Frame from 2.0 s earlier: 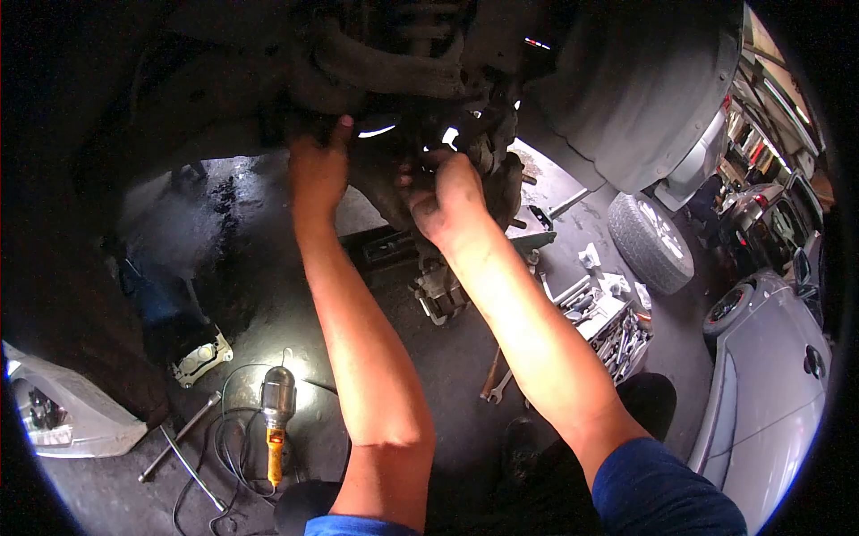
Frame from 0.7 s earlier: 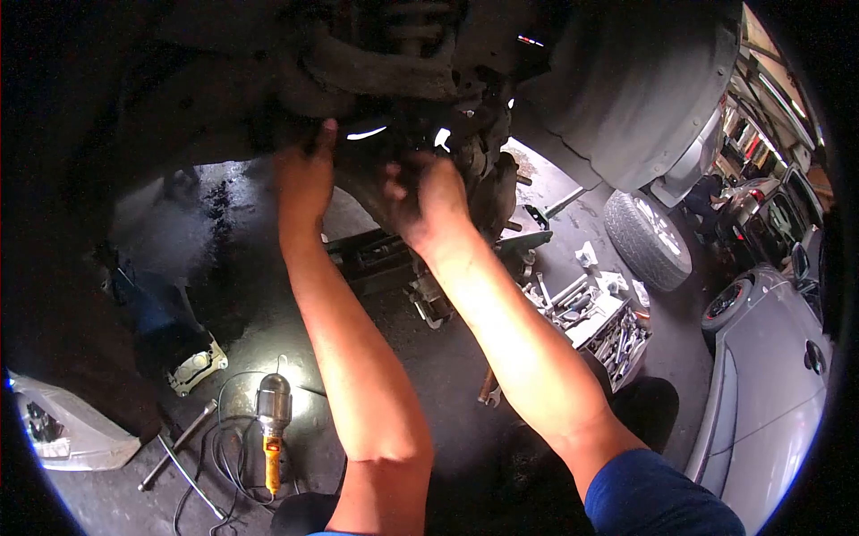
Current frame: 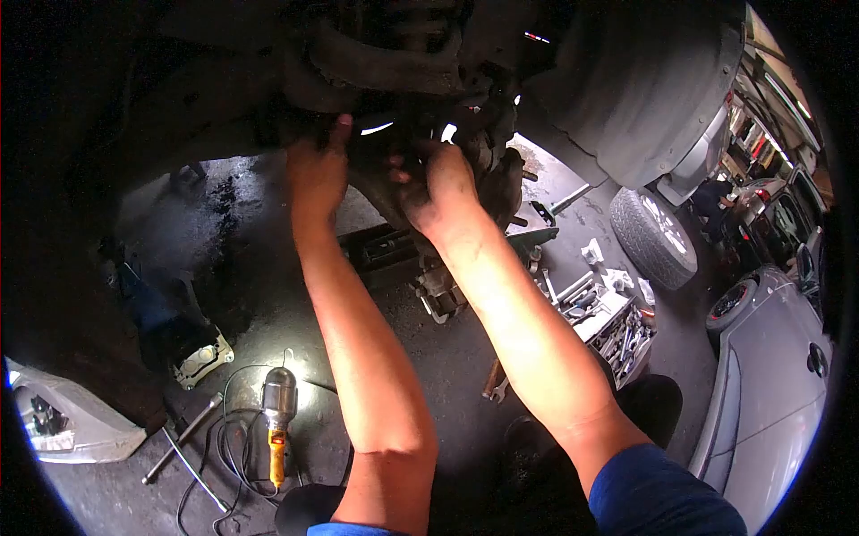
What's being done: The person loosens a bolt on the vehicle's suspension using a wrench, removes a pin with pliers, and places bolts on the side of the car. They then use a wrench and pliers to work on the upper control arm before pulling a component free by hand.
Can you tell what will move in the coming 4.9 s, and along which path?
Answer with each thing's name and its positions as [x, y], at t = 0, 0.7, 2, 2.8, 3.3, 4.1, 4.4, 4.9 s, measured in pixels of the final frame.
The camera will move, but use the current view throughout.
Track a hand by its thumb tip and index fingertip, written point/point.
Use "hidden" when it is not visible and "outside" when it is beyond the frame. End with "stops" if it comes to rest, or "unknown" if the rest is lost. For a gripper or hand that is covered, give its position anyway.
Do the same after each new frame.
left hand: [348, 120]/[334, 126] [436, 129]/[414, 137] [346, 112]/[335, 122] [424, 129]/[407, 131] [357, 119]/[344, 131] [432, 134]/[408, 137] [434, 130]/[415, 135] [358, 123]/[350, 134]
right hand: [418, 146]/[406, 137] [440, 181]/[424, 180] [419, 164]/[407, 155] [435, 182]/[424, 182] [421, 161]/[415, 154] [423, 191]/[412, 190] [431, 193]/[421, 194] [428, 157]/[424, 153]

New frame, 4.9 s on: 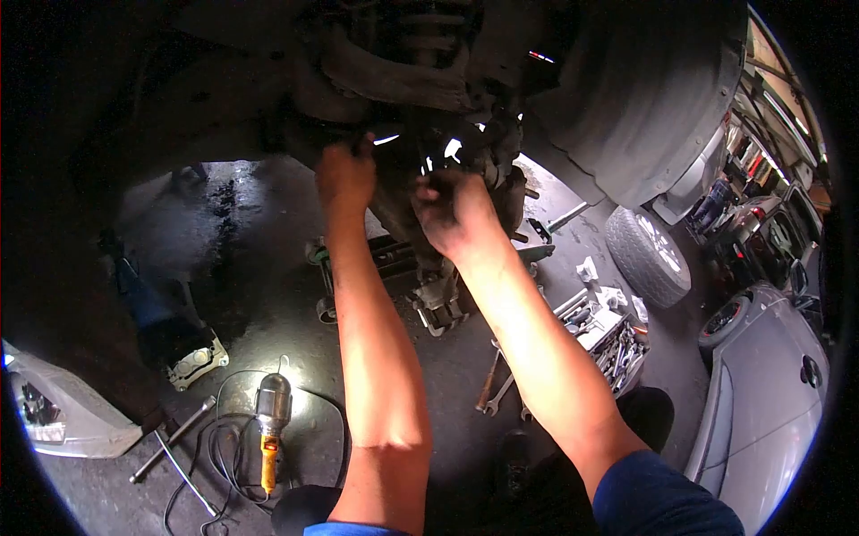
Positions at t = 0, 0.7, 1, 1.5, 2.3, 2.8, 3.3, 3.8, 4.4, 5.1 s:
metal pliers: hidden hidden hidden hidden [443, 144] [441, 132] [446, 131] [451, 134] [432, 141] [486, 99]
left hand: [369, 134]/[359, 145] [379, 135]/[368, 145] [373, 136]/[360, 147] [382, 132]/[363, 130] [425, 149]/[388, 123] [437, 149]/[425, 141] [436, 141]/[433, 136] [386, 145]/[399, 168] [364, 137]/[381, 161] [339, 141]/[352, 154]
right hand: [436, 172]/[432, 168] [421, 174]/[408, 165] [425, 171]/[412, 161] [443, 184]/[422, 196] [490, 137]/[458, 117] [481, 126]/[443, 127] [476, 125]/[446, 125] [494, 130]/[456, 138] [491, 139]/[435, 148] [530, 130]/[514, 77]

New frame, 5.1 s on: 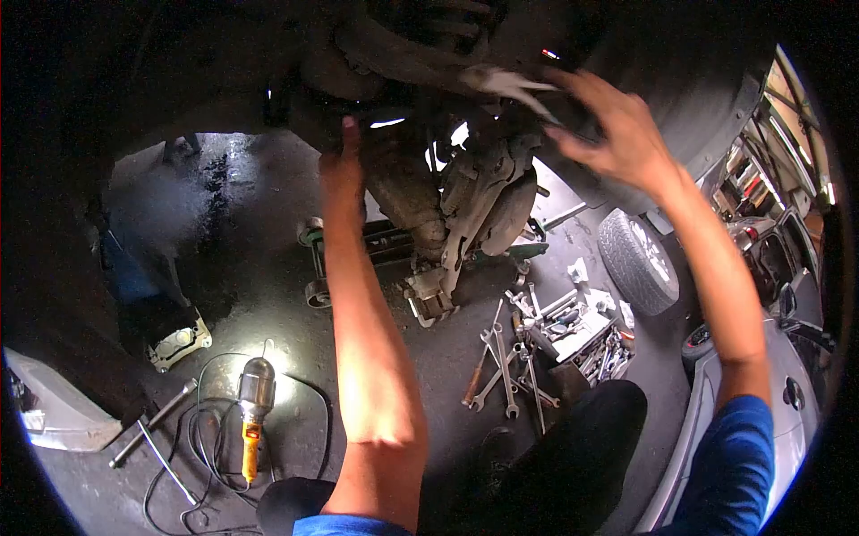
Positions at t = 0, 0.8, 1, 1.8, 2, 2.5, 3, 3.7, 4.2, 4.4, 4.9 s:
metal pliers: [517, 88] [524, 391] [526, 386] hidden hidden hidden hidden hidden hidden hidden hidden
large combination wrench: [495, 377] [495, 377] [495, 377] [495, 377] [513, 357] [505, 350] [388, 325] [409, 327] [458, 376] [521, 376] [527, 378]
left hand: [350, 117]/[360, 132] [498, 201]/[460, 192] [448, 209]/[404, 202] [394, 342]/[379, 343] [415, 350]/[404, 352] [514, 362]/[505, 368] [392, 329]/[385, 309] [405, 343]/[400, 354] [376, 334]/[362, 333] [394, 342]/[381, 342] [399, 341]/[384, 343]
right hand: [558, 126]/[549, 71] [532, 401]/[531, 384] [530, 397]/[534, 377] [519, 349]/[519, 341] [535, 330]/[536, 325] [501, 346]/[496, 334] [399, 294]/[396, 297] [418, 278]/[401, 285] [447, 354]/[450, 361] [514, 363]/[522, 360] [512, 367]/[522, 354]

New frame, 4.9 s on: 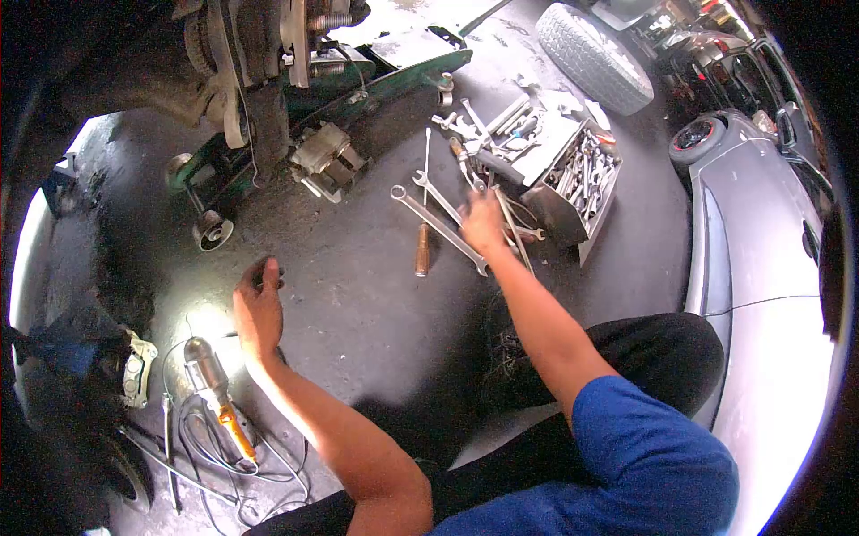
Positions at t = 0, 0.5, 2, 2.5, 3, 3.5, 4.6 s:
long combination wrench: [440, 229] [402, 226] [235, 208] [258, 238] [255, 283] [221, 221] [210, 194]
left hand: [271, 261]/[267, 267] [256, 264]/[257, 267] [210, 290]/[208, 306] [291, 274]/[273, 279] [297, 292]/[270, 290] [200, 294]/[192, 295] [173, 262]/[160, 262]
right hand: [464, 212]/[472, 192] [391, 245]/[402, 238] [225, 228]/[199, 259] [277, 199]/[267, 252] [264, 241]/[242, 264] [190, 252]/[187, 242] [172, 235]/[182, 230]

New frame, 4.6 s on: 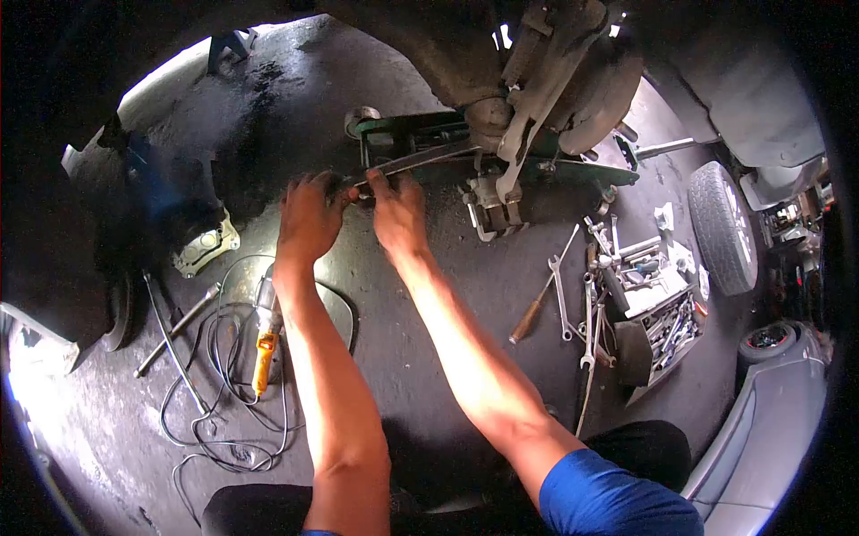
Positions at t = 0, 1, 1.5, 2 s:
large combination wrench: [589, 326] [592, 329] [586, 305] [366, 240]
long combination wrench: [407, 163] [384, 167] [390, 176] [390, 176]
left hand: [350, 193]/[330, 183] [361, 179]/[313, 189] [359, 174]/[319, 207] [347, 164]/[312, 209]
right hand: [374, 173]/[376, 174] [589, 326]/[598, 324] [584, 303]/[592, 299] [383, 171]/[357, 188]

